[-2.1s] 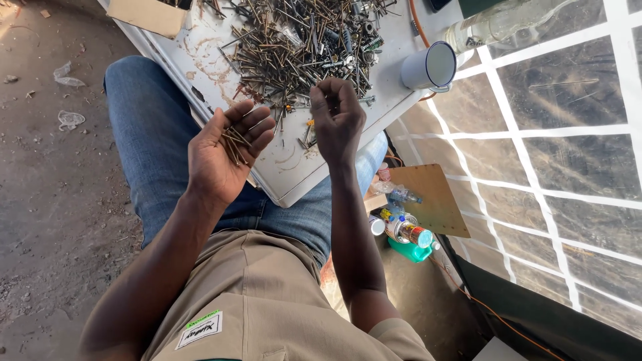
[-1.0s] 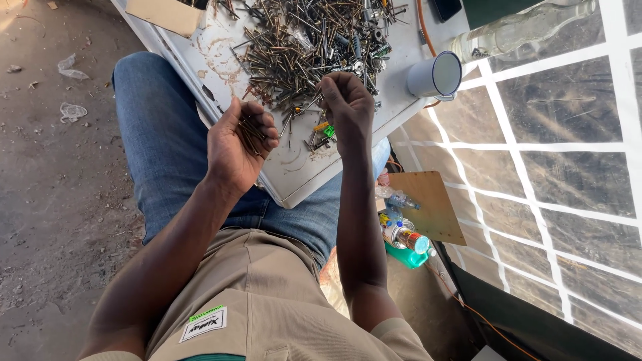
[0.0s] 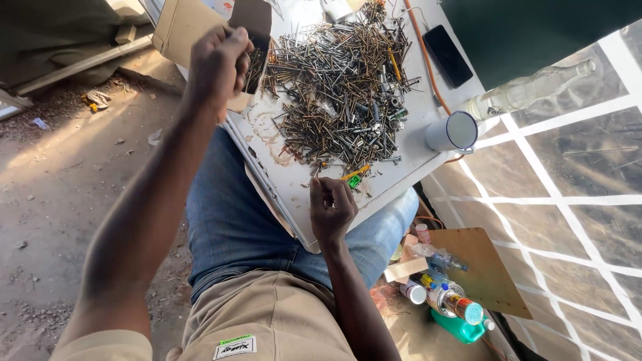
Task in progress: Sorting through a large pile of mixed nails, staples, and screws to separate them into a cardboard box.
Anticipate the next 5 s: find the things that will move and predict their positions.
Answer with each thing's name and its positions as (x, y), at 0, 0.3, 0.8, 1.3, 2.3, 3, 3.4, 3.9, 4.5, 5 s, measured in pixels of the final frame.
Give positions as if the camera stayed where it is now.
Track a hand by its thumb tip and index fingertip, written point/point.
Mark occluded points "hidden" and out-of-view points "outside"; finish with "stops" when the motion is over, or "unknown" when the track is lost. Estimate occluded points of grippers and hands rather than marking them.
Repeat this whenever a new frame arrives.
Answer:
tan cardboard box of nails: (229, 58) (229, 58) (229, 58) (235, 62) outside outside outside hidden hidden hidden
small open carton with orange stripe: hidden hidden hidden hidden outside outside (246, 16) (246, 85) (248, 90) (248, 90)
small green plastic piece: (354, 182) (354, 182) (354, 182) (354, 182) (354, 182) (354, 182) (354, 182) (354, 182) (347, 173) (388, 170)
left hand: (243, 36)/(246, 50) (250, 37)/(238, 38) (173, 33)/(164, 46) (226, 62)/(212, 54) outside (249, 22)/(242, 1) (248, 48)/(250, 46) (235, 120)/(236, 113) (284, 181)/(282, 182) (338, 181)/(340, 172)
right hand: (315, 179)/(316, 185) (318, 181)/(320, 188) (317, 178)/(319, 185) (310, 180)/(311, 187) (309, 185)/(310, 189) (311, 185)/(313, 190) (313, 183)/(315, 189) (345, 199)/(345, 205) (347, 179)/(355, 179) (390, 173)/(390, 161)

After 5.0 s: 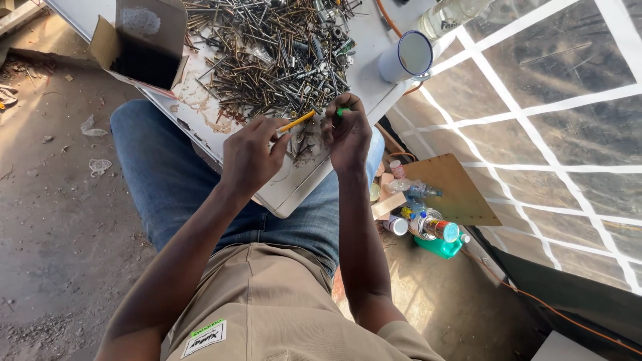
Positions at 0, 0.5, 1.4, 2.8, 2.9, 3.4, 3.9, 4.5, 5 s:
small green plastic piece: (342, 111) (327, 80) (298, 19) stops
short yellow plastic stick: (296, 122) (315, 99) hidden hidden hidden hidden hidden hidden hidden
handful of silver bolts: hidden hidden hidden (353, 90) (349, 88) (362, 77) (341, 87) (343, 86) (327, 72)
left hand: (287, 135)/(286, 124) (297, 123)/(293, 110) (270, 111)/(269, 115) stops
right hand: (342, 114)/(340, 100) (307, 90)/(298, 103) (345, 123)/(356, 115) (335, 90)/(346, 83) (333, 89)/(343, 84) (365, 74)/(358, 70) (322, 90)/(327, 90) (338, 77)/(332, 75) (305, 76)/(315, 76)

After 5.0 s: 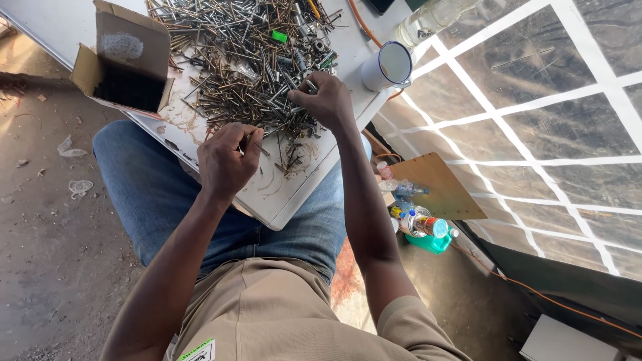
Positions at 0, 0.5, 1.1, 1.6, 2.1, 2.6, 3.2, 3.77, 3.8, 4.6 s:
handful of silver bolts: (311, 87) (339, 92) (335, 93) (314, 60) (314, 47) (299, 49) (302, 58) outside outside hidden
left hand: (257, 126)/(256, 130) (259, 127)/(256, 131) (258, 129)/(255, 134) (257, 129)/(256, 133) (255, 131)/(255, 138) (255, 131)/(253, 134) (252, 131)/(252, 134) (249, 130)/(247, 138) (249, 130)/(245, 138) (255, 128)/(253, 132)
right hand: (291, 92)/(299, 91) (312, 91)/(320, 92) (335, 78)/(331, 77) (294, 63)/(303, 67) (290, 47)/(300, 60) (281, 58)/(282, 52) (303, 37)/(291, 39) outside outside (291, 90)/(289, 83)

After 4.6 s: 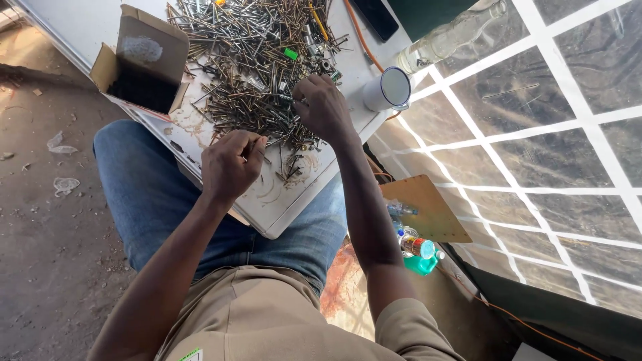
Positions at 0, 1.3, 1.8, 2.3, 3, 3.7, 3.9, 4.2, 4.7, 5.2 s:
handful of silver screws and bolts: hidden hidden (314, 138) (316, 141) (319, 146) (315, 142) (314, 141) (312, 140) (329, 107) (326, 75)
right hand: (297, 104)/(296, 98) (292, 131)/(295, 126) (313, 114)/(309, 129) (282, 125)/(283, 122) (303, 150)/(303, 144) (278, 132)/(286, 129) (277, 131)/(283, 130) (299, 124)/(296, 130) (336, 79)/(319, 89) (326, 66)/(336, 87)

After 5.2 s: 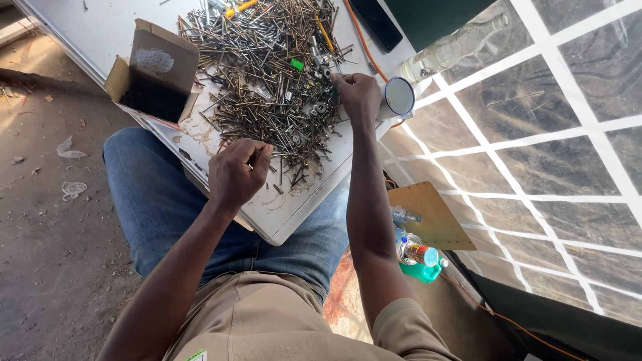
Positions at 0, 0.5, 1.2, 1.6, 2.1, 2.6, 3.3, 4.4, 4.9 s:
handful of silver screws and bolts: (331, 83) (328, 51) outside stops
right hand: (331, 74)/(341, 94) (321, 26)/(318, 32) outside (315, 65)/(312, 40) (312, 69)/(310, 49) (320, 58)/(324, 54) outside (320, 89)/(320, 81) (329, 77)/(329, 77)

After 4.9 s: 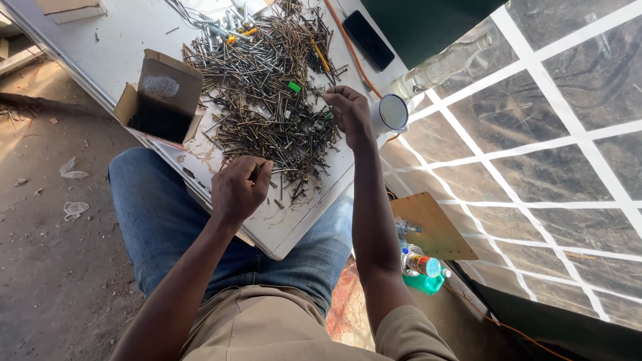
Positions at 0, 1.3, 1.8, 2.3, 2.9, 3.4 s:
right hand: (325, 95)/(325, 95) (319, 84)/(317, 83) (335, 69)/(335, 81) (331, 77)/(330, 81) (303, 83)/(310, 85) (302, 95)/(308, 88)

